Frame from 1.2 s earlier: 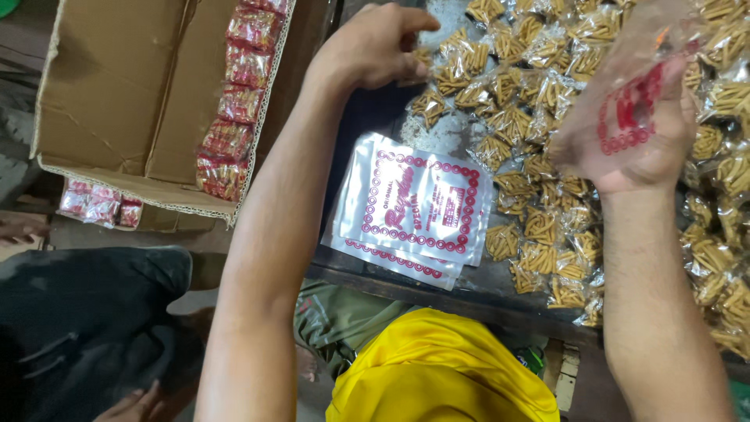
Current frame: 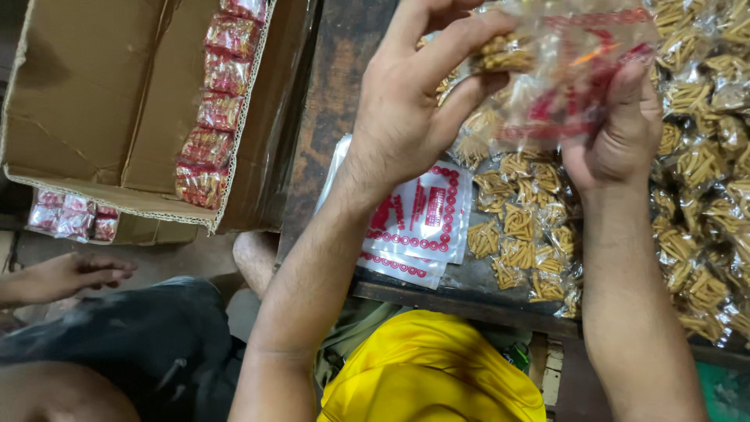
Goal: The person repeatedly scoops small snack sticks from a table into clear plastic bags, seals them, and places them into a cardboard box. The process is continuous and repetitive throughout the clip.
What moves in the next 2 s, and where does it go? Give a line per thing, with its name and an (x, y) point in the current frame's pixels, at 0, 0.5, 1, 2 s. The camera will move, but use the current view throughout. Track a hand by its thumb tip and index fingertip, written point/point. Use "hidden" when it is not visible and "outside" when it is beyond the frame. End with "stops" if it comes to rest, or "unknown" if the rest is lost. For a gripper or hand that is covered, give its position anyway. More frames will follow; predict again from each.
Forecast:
clear plastic bag with red print: (571, 77) (507, 58) (523, 58) (525, 95)
small packet of snack sticks: (504, 53) (486, 48) hidden hidden
small packet of snack sticks: hidden (580, 80) (506, 137) hidden
left hand: (504, 82)/(513, 29) (469, 67)/(477, 32) (505, 98)/(506, 62) (504, 126)/(489, 94)
right hand: (632, 75)/(607, 54) (554, 96)/(586, 59) (477, 118)/(478, 117) (574, 101)/(558, 86)

